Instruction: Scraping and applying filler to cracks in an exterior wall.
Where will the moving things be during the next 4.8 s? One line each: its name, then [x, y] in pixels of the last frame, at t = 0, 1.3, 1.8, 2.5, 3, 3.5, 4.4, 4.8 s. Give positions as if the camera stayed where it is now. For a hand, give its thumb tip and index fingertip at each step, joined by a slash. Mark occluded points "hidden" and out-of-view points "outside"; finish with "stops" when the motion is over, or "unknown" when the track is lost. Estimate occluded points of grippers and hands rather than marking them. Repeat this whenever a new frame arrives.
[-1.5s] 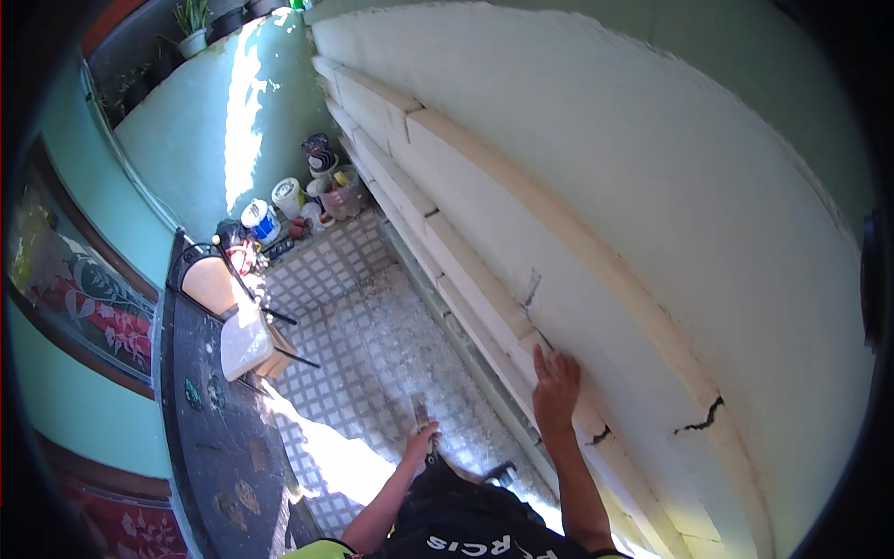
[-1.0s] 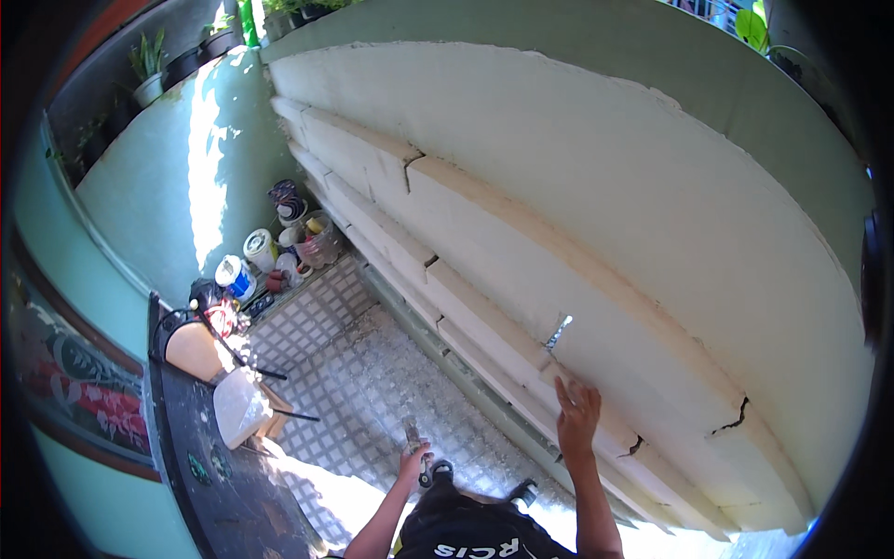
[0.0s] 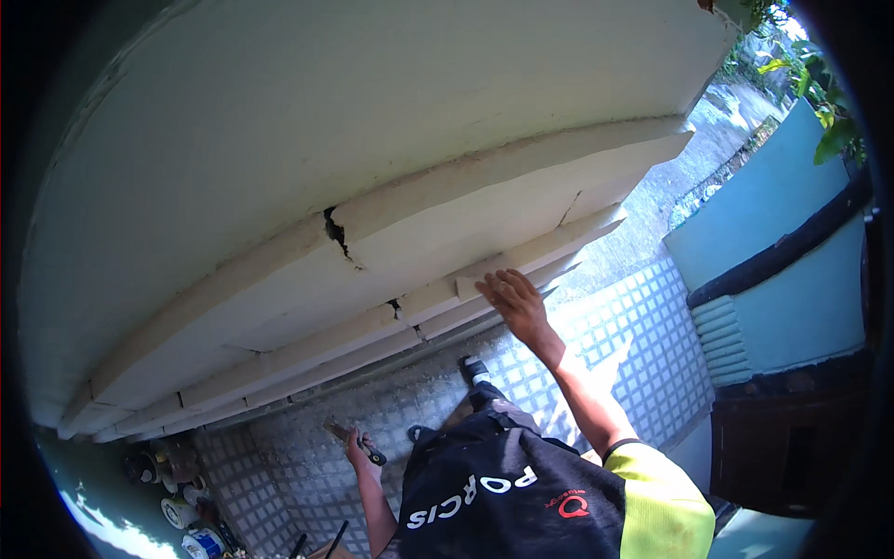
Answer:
putty knife with black handle: [355, 442] [434, 457] [465, 486] [393, 449] [370, 441] [326, 472] [291, 493] [275, 491]
rolled piece of white sandpaper: [472, 286] [553, 143] [447, 177] [301, 233] [211, 291] [133, 368] [109, 372] [91, 404]
left hand: [353, 428]/[356, 429] [438, 443]/[424, 446] [456, 477]/[446, 480] [397, 435]/[390, 436] [368, 429]/[366, 429] [323, 464]/[323, 462] [284, 490]/[284, 485] [262, 486]/[261, 482]
right hand: [494, 298]/[481, 284] [616, 155]/[594, 133] [511, 178]/[466, 175] [366, 231]/[317, 219] [262, 277]/[223, 288] [173, 362]/[138, 371] [129, 373]/[109, 372] [111, 409]/[96, 400]

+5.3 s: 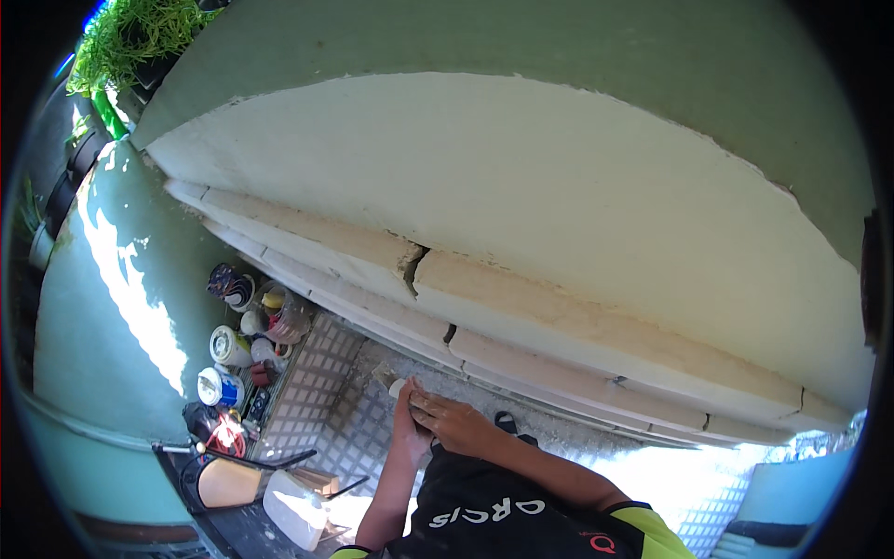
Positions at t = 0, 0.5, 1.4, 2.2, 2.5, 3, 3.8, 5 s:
putty knife with black handle: [394, 387] [419, 418] [625, 445] [583, 314] [578, 314] [603, 315] [670, 467] [675, 407]
rolled piece of white sandpaper: [401, 390] [414, 391] [423, 423] [404, 418] [399, 419] [395, 423] hidden [412, 314]
left hand: [399, 383]/[416, 381] [402, 380]/[427, 385] [438, 426]/[431, 426] [415, 412]/[411, 414] [408, 410]/[407, 413] [402, 412]/[401, 416] [548, 413]/[584, 379] [402, 296]/[391, 242]
right hand: [432, 429]/[409, 411] [429, 427]/[410, 411] outside/[709, 504] [685, 380]/[681, 261] [648, 336]/[672, 238] [692, 315]/[681, 227] [710, 539]/[702, 523] [750, 501]/[743, 482]

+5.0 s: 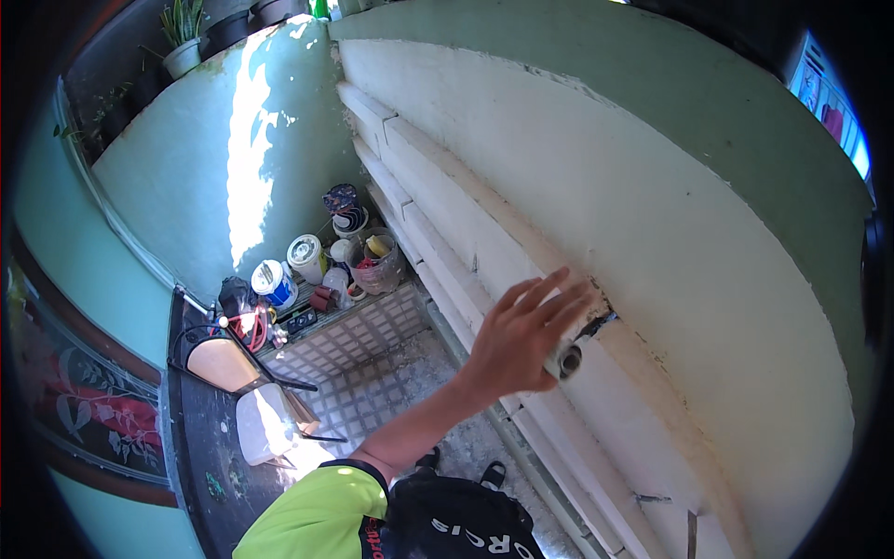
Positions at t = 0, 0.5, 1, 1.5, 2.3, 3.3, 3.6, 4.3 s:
putty knife with black handle: [691, 538] outside outside [668, 521] [664, 495] [658, 493] [655, 490] [652, 485]
rolled piece of white sandpaper: [563, 358] [456, 213] [522, 318] [399, 183] [440, 193] [484, 240] [529, 331] [543, 390]
left hand: [560, 337]/[587, 288] [461, 219]/[469, 174] [529, 325]/[567, 278] [400, 192]/[403, 155] [426, 205]/[447, 160] [460, 242]/[498, 199] [514, 336]/[576, 300] [548, 370]/[601, 354]

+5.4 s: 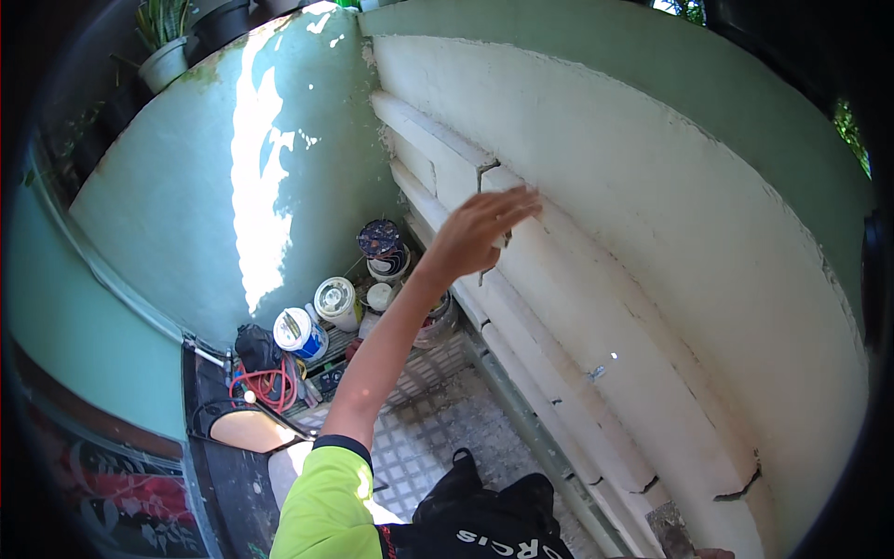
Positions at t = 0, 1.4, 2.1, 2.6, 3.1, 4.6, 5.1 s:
putty knife with black handle: [677, 541] [567, 385] [477, 385] [450, 279] [399, 107] [404, 106] [393, 104]
rolled piece of white sandpaper: [501, 238] [457, 191] [420, 158] [373, 212] [348, 303] [340, 312] [338, 311]
left hand: [490, 239]/[538, 210] [445, 196]/[476, 162] [413, 161]/[450, 140] [372, 218]/[386, 198] [348, 310]/[360, 291] [343, 319]/[354, 301] [343, 318]/[352, 300]

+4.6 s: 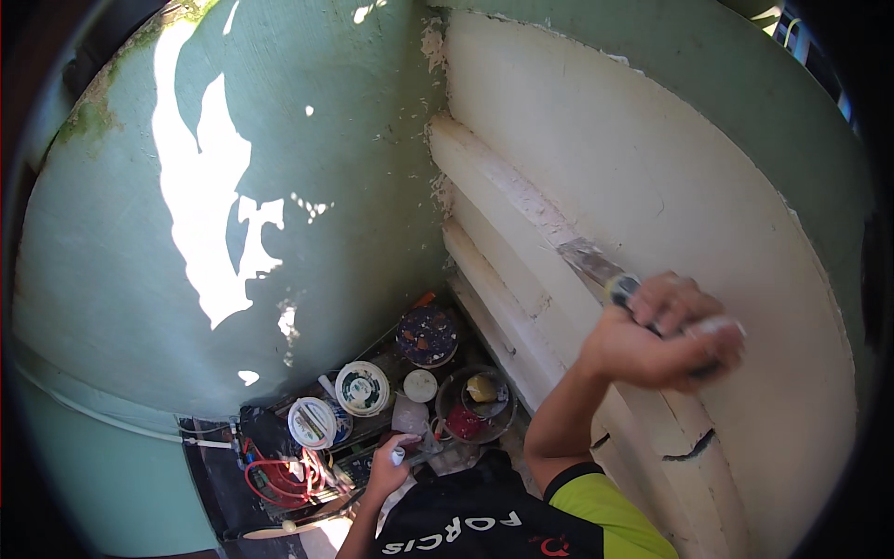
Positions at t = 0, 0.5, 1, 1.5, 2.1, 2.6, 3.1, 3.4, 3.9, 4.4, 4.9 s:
putty knife with black handle: [619, 286] [590, 268] [590, 267] [586, 259] [535, 207] [532, 208] [546, 212] [516, 191] [476, 159] [467, 155] [454, 143]
right hand: [730, 315]/[702, 333] [700, 291]/[677, 305] [705, 294]/[678, 302] [702, 300]/[670, 302] [628, 219]/[604, 244] [629, 195]/[611, 233] [643, 208]/[625, 232] [601, 183]/[584, 209] [533, 129]/[523, 155] [535, 117]/[516, 147] [517, 107]/[507, 135]

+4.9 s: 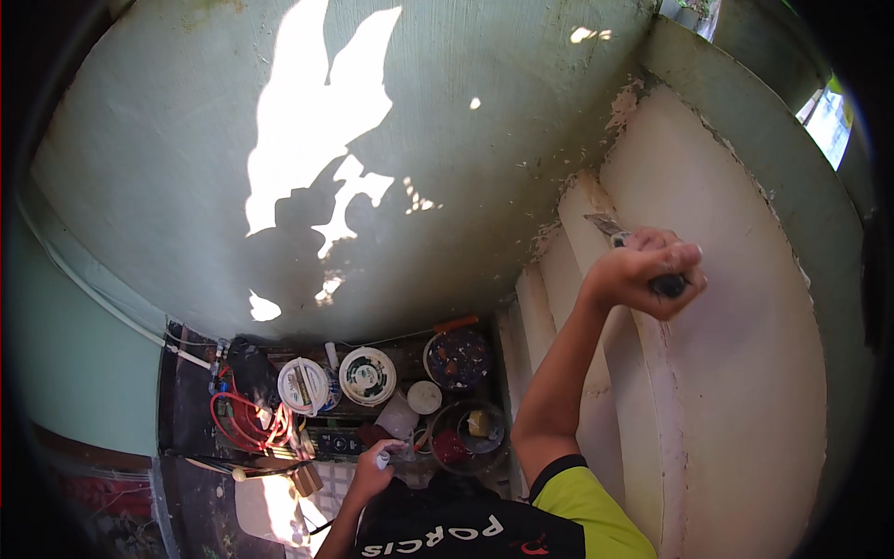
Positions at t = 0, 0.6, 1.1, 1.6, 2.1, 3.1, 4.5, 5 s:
putty knife with black handle: [620, 239] [616, 218] [616, 215] [609, 209] [592, 202] [633, 261] [637, 270] [629, 259]
rolled piece of white sandpaper: [383, 458] [382, 457] [382, 458] [379, 453] [378, 456] [373, 451] [361, 448] [363, 456]
left hand: [388, 469]/[401, 447] [388, 467]/[400, 445] [389, 468]/[399, 446] [387, 465]/[398, 444] [385, 467]/[395, 445] [379, 462]/[392, 441] [370, 461]/[379, 436] [374, 467]/[383, 444]
right hand: [695, 246]/[668, 258] [688, 219]/[665, 236] [688, 219]/[668, 232] [686, 212]/[659, 230] [657, 198]/[637, 211] [695, 268]/[671, 283] [718, 281]/[680, 291] [697, 249]/[666, 271]

